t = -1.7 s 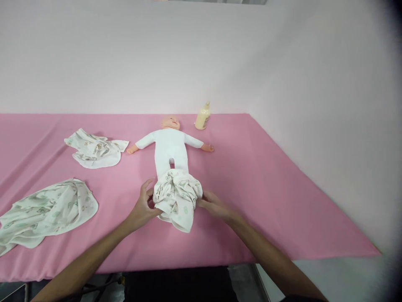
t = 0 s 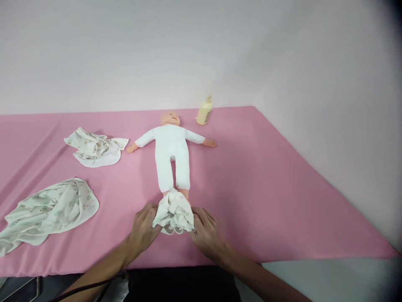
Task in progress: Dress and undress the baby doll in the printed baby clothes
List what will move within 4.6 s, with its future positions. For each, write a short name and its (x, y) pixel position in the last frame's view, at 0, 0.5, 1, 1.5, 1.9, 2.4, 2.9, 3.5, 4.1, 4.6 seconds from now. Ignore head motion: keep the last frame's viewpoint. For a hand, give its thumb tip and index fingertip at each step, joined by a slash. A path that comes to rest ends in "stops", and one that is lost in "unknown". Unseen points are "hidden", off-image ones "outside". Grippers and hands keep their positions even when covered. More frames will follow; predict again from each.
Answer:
green-printed baby pants: (174, 213) (173, 219) (178, 238) (172, 222) (169, 234) (187, 218) (202, 231) (172, 174) (172, 197) (195, 173)
left hand: (163, 215)/(160, 218) (161, 222)/(153, 219) (143, 221)/(151, 214) (130, 205)/(127, 204) unknown
right hand: (191, 217)/(186, 220) (192, 222)/(191, 216) (218, 213)/(211, 223) (198, 210)/(208, 211) (245, 166)/(238, 168) (235, 182)/(246, 178) (225, 168)/(240, 166) (220, 130)/(246, 134) unknown

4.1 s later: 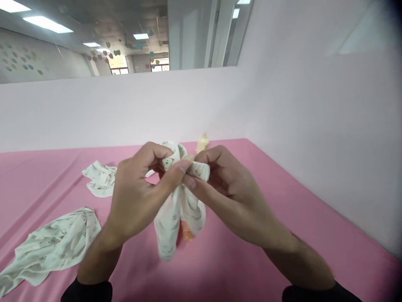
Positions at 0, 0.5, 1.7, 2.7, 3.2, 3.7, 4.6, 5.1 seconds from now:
green-printed baby pants: (178, 201) (192, 193) (206, 175) (181, 202) (170, 205) (171, 197) (187, 194) (136, 212)
left hand: (183, 161)/(173, 166) (161, 158)/(149, 170) (203, 202)/(189, 166) (178, 203)/(173, 177) (164, 182)/(168, 167) (160, 179)/(167, 171) (184, 192)/(173, 169) (134, 210)/(138, 206)
right hand: (182, 179)/(197, 178) (220, 134)/(242, 153) (220, 117)/(233, 111) (202, 169)/(206, 167) (188, 212)/(178, 179) (188, 178)/(192, 185) (193, 168)/(202, 176) (200, 193)/(195, 196)

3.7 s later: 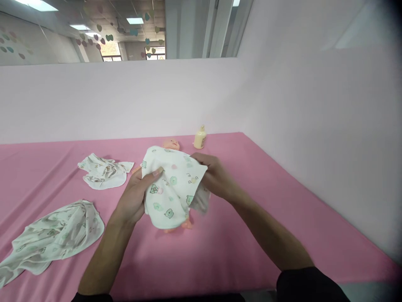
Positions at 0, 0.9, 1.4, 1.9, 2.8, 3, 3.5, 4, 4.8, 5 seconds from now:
green-printed baby pants: (173, 186) (188, 183) (137, 202) (35, 242) (30, 243) stops
bear-printed baby shirt: (104, 174) (104, 174) (104, 174) (104, 174) (104, 174) (104, 174) (114, 165) (112, 160) hidden hidden
left hand: (162, 169)/(168, 162) (185, 182)/(174, 161) (135, 200)/(138, 197) (56, 235)/(41, 232) (110, 171)/(88, 168) unknown
right hand: (189, 168)/(193, 175) (194, 159)/(202, 166) (199, 184)/(193, 186) (202, 189)/(197, 193) (208, 190)/(205, 193) (208, 191)/(206, 194) stops

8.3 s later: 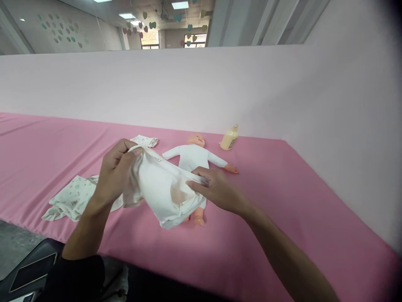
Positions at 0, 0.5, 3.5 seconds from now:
bear-printed baby shirt: (163, 186) (192, 193) (156, 213)
left hand: (139, 149)/(138, 158) (138, 182)/(146, 176) (105, 156)/(100, 160)
right hand: (190, 182)/(197, 187) (221, 174)/(226, 178) (211, 179)/(235, 188)

